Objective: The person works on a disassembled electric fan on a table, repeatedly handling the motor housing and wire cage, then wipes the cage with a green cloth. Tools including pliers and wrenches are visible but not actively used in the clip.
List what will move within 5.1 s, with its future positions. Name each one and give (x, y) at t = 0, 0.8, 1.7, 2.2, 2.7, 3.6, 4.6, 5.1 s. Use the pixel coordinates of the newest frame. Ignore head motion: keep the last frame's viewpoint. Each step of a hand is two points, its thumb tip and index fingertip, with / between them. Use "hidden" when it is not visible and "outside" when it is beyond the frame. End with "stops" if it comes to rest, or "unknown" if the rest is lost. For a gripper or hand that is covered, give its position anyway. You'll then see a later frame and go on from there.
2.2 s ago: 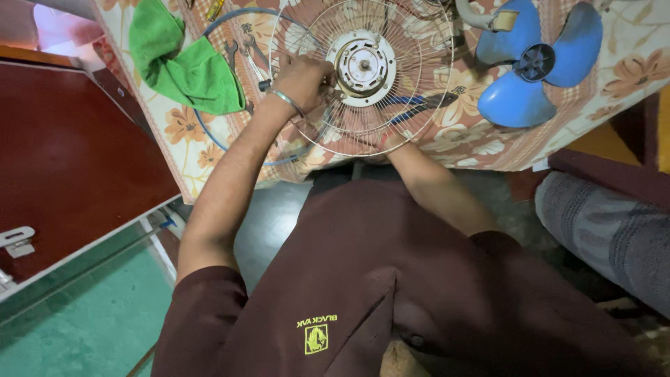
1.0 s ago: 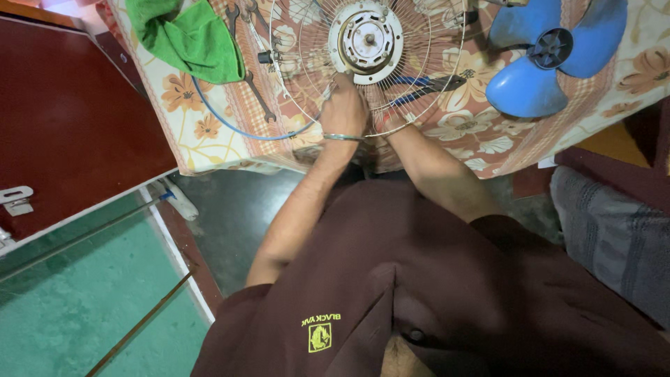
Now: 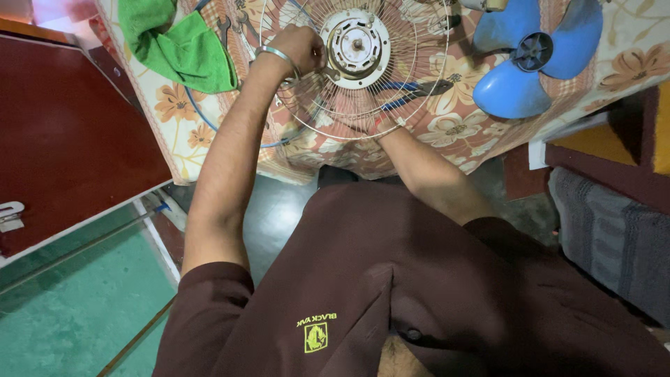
dark open-ended wrench: (326, 70) (343, 80) (325, 67) (329, 63) (331, 59) (317, 69) stops
left hand: (317, 61)/(319, 58) (365, 98)/(356, 86) (316, 60)/(320, 60) (321, 53)/(323, 49) (322, 53)/(323, 32) (309, 73)/(311, 67) (311, 66)/(312, 58) (323, 88)/(318, 78)

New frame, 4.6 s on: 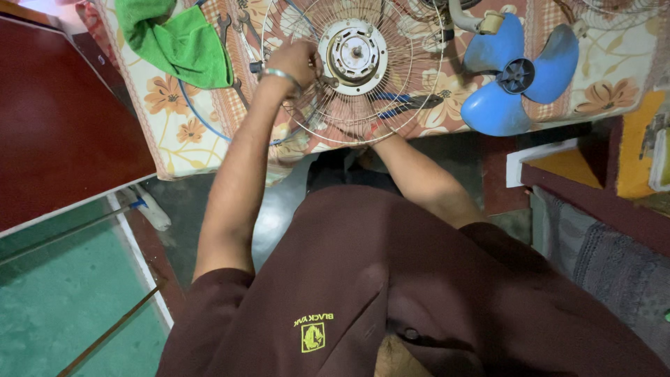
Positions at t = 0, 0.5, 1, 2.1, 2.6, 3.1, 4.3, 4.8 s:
fan motor with white wire cage: (355, 53) (356, 52) (344, 69) outside outside outside outside outside
dark open-ended wrench: (322, 79) (322, 83) (225, 82) outside (304, 8) (308, 16) (337, 19) (348, 19)
left hand: (313, 74)/(314, 67) (326, 98)/(322, 88) (259, 90)/(240, 69) outside (310, 16)/(296, 6) (304, 28)/(304, 11) (341, 27)/(332, 20) (360, 36)/(342, 6)
right hand: (338, 82)/(323, 84) (343, 78)/(328, 82) (363, 94)/(346, 92) (346, 24)/(329, 24) (331, 18)/(319, 21) (333, 16)/(316, 17) (343, 18)/(333, 23) (350, 18)/(336, 20)

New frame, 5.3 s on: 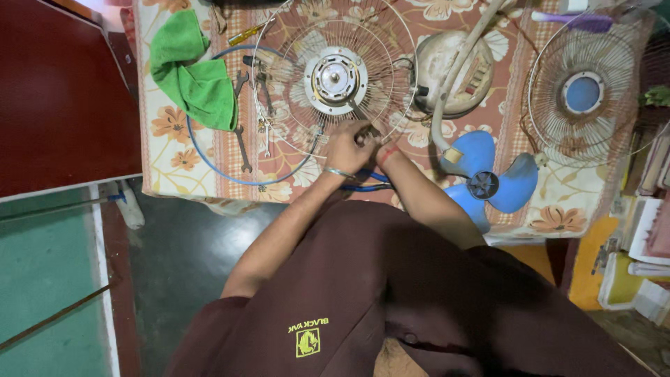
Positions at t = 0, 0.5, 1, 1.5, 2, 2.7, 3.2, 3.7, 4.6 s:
dark open-ended wrench: (361, 117) (372, 113) (314, 98) (338, 112) (333, 113) (340, 117) (324, 104) (327, 107) (328, 112)
left hand: (375, 138)/(368, 120) (369, 130)/(375, 128) (327, 102)/(314, 85) (321, 112)/(321, 110) (336, 119)/(332, 120) (349, 131)/(337, 121) (307, 108)/(307, 108) (313, 105)/(312, 111) (320, 121)/(318, 108)
right hand: (360, 110)/(350, 110) (396, 103)/(371, 97) (410, 117)/(381, 99) (397, 113)/(373, 101) (394, 118)/(374, 102) (365, 126)/(340, 120) (371, 126)/(348, 110) (382, 133)/(357, 108) (399, 122)/(349, 113)

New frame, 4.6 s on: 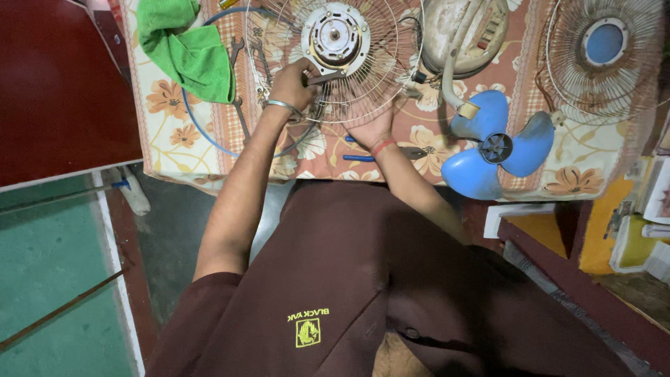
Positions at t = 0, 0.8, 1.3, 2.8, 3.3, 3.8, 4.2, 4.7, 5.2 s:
dark open-ended wrench: (323, 79) (324, 81) (331, 79) (326, 80) (320, 76) (313, 72) stops
left hand: (316, 88)/(312, 75) (315, 87)/(316, 77) (328, 91)/(327, 83) (319, 92)/(317, 89) (355, 89)/(347, 88) (310, 66)/(307, 69) (298, 59)/(289, 68) (304, 60)/(298, 68) (303, 60)/(293, 59)
right hand: (400, 86)/(346, 79) (349, 70)/(328, 69) (346, 74)/(333, 69) (343, 74)/(328, 71) (344, 82)/(330, 74) (337, 75)/(319, 73) stops

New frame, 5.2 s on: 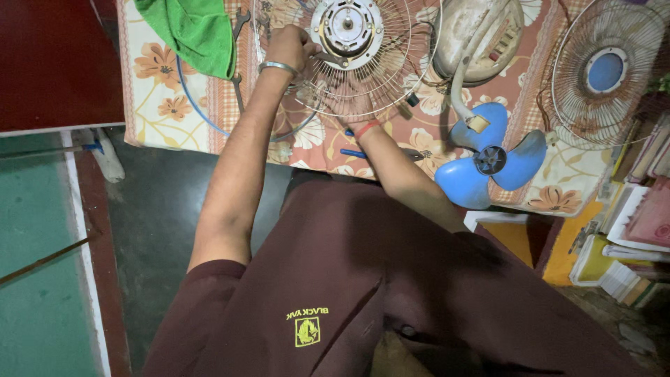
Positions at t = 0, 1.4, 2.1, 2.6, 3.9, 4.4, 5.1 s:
fan motor with white wire cage: (348, 27) (349, 27) (346, 26) (347, 23) (327, 30) (337, 32) (342, 38)
dark open-ended wrench: (327, 58) (330, 69) (334, 76) (340, 75) outside (319, 91) (341, 79)
left hand: (318, 47)/(308, 44) (320, 65)/(305, 64) (321, 81)/(311, 80) (334, 84)/(323, 86) outside (322, 91)/(322, 83) (329, 84)/(327, 78)
right hand: (351, 70)/(331, 67) (352, 69)/(331, 68) (348, 69)/(336, 65) (347, 69)/(334, 66) (339, 119)/(339, 114) (410, 72)/(391, 85) (403, 96)/(376, 74)

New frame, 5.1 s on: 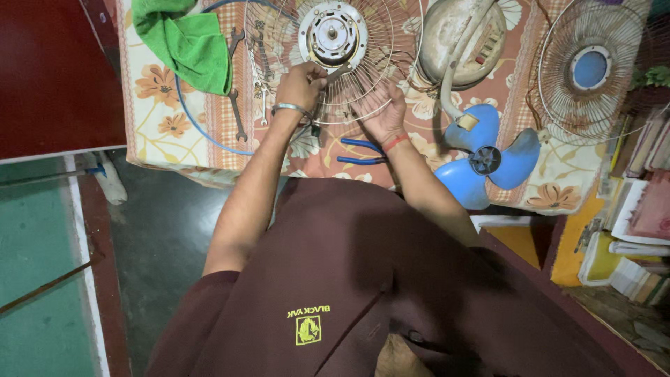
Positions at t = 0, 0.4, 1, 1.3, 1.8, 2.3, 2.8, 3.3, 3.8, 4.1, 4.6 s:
fan motor with white wire cage: (333, 36) (336, 36) (334, 27) (353, 23) (400, 23) (334, 78) (333, 59) (327, 58) (330, 59) (333, 61) (332, 64)
dark open-ended wrench: (334, 75) (337, 80) (338, 75) (269, 62) (301, 58) (221, 59) (234, 59) (281, 98) (324, 91) (337, 92) (335, 94)
left hand: (323, 80)/(321, 75) (329, 83)/(319, 83) (332, 73)/(331, 64) (272, 80)/(278, 74) (298, 70)/(310, 72) (245, 53)/(230, 58) (243, 58)/(225, 51) (279, 106)/(278, 93) (327, 106)/(326, 93) (333, 98)/(330, 87) (335, 99)/(330, 95)
right hand: (394, 86)/(368, 69) (388, 90)/(369, 70) (392, 69)/(378, 71) (412, 52)/(412, 35) (402, 77)/(427, 37) (333, 154)/(330, 146) (347, 143)/(340, 120) (339, 140)/(344, 107) (352, 106)/(355, 93) (353, 106)/(356, 95) (357, 105)/(373, 87)

